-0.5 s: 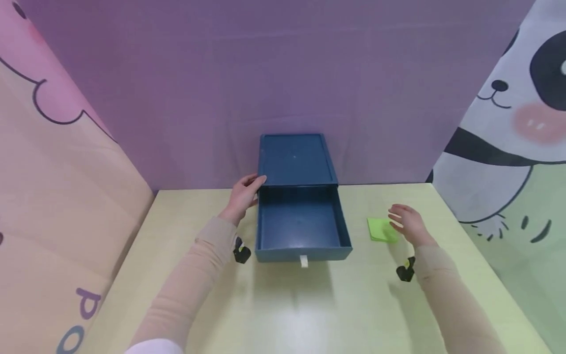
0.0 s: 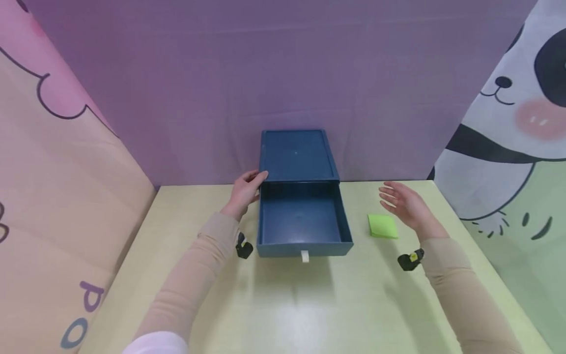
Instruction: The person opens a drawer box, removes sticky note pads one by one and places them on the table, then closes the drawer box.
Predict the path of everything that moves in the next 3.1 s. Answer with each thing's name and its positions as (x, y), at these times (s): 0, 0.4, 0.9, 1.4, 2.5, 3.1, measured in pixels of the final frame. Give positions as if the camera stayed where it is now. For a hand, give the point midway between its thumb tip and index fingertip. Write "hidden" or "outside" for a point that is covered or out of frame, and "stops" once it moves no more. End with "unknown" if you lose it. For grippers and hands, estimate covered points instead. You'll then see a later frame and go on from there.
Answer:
right hand: (388, 184) (371, 173) (338, 198) (321, 242) (307, 281) (299, 270)

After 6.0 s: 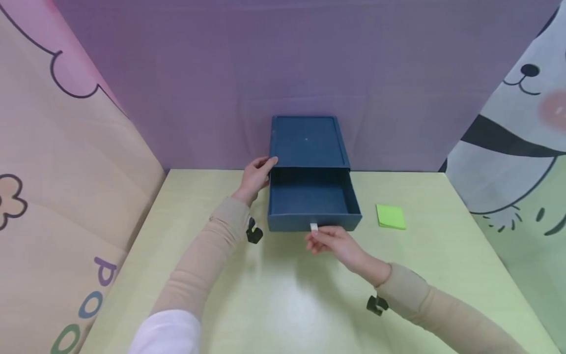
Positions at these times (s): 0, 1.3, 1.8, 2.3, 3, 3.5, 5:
dark blue drawer with white pull tab: (313, 203) (312, 199) (312, 196) (311, 195) (310, 190) (310, 187) (309, 181)
right hand: (309, 236) (307, 227) (307, 222) (306, 218) (304, 210) (304, 202) (304, 191)

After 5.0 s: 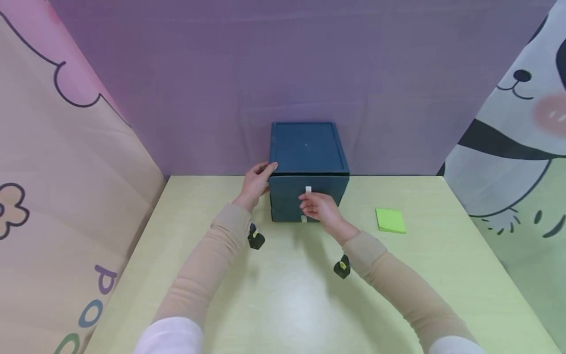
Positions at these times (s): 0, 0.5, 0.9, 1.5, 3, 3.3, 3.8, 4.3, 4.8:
dark blue drawer with white pull tab: (295, 204) (295, 204) (295, 204) (295, 204) (295, 204) (295, 204) (295, 204) (307, 204) (307, 206)
right hand: (303, 196) (303, 192) (303, 191) (304, 191) (308, 215) (309, 216) (309, 203) (304, 204) (303, 205)

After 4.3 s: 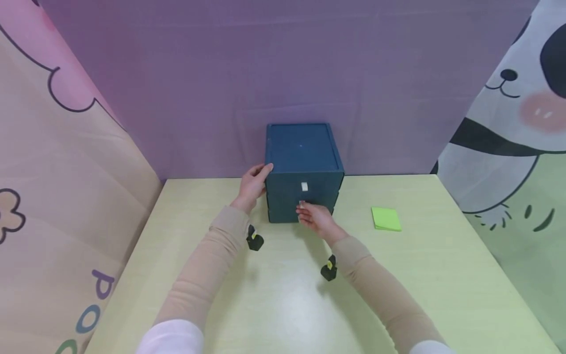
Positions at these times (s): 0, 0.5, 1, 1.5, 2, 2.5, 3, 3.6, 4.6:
right hand: (301, 204) (300, 205) (299, 206) (299, 206) (300, 207) (300, 209) (300, 210) (301, 212) (302, 218)

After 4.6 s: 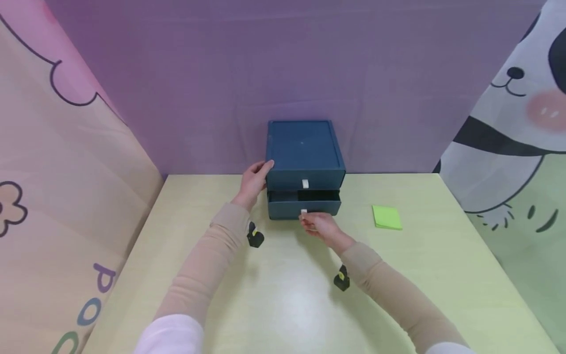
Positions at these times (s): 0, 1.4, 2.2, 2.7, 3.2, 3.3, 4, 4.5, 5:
right hand: (303, 216) (304, 222) (305, 226) (305, 227) (305, 229) (305, 229) (305, 232) stops

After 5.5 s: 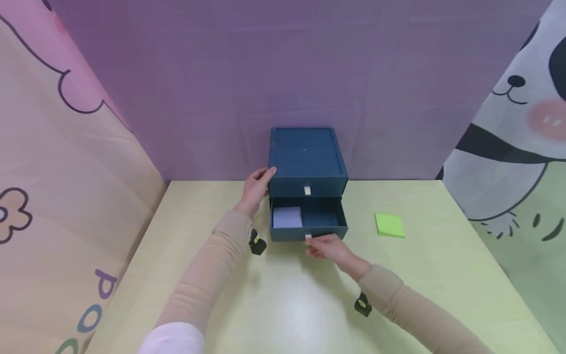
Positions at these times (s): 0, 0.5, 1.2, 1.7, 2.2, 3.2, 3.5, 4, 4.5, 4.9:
dark blue drawer with white pull tab: (308, 220) (308, 222) (308, 224) (308, 226) (309, 228) (309, 230) stops
right hand: (308, 243) (308, 246) (308, 252) (308, 255) (309, 258) (307, 266) (307, 267) (308, 270) (307, 275) (309, 293)

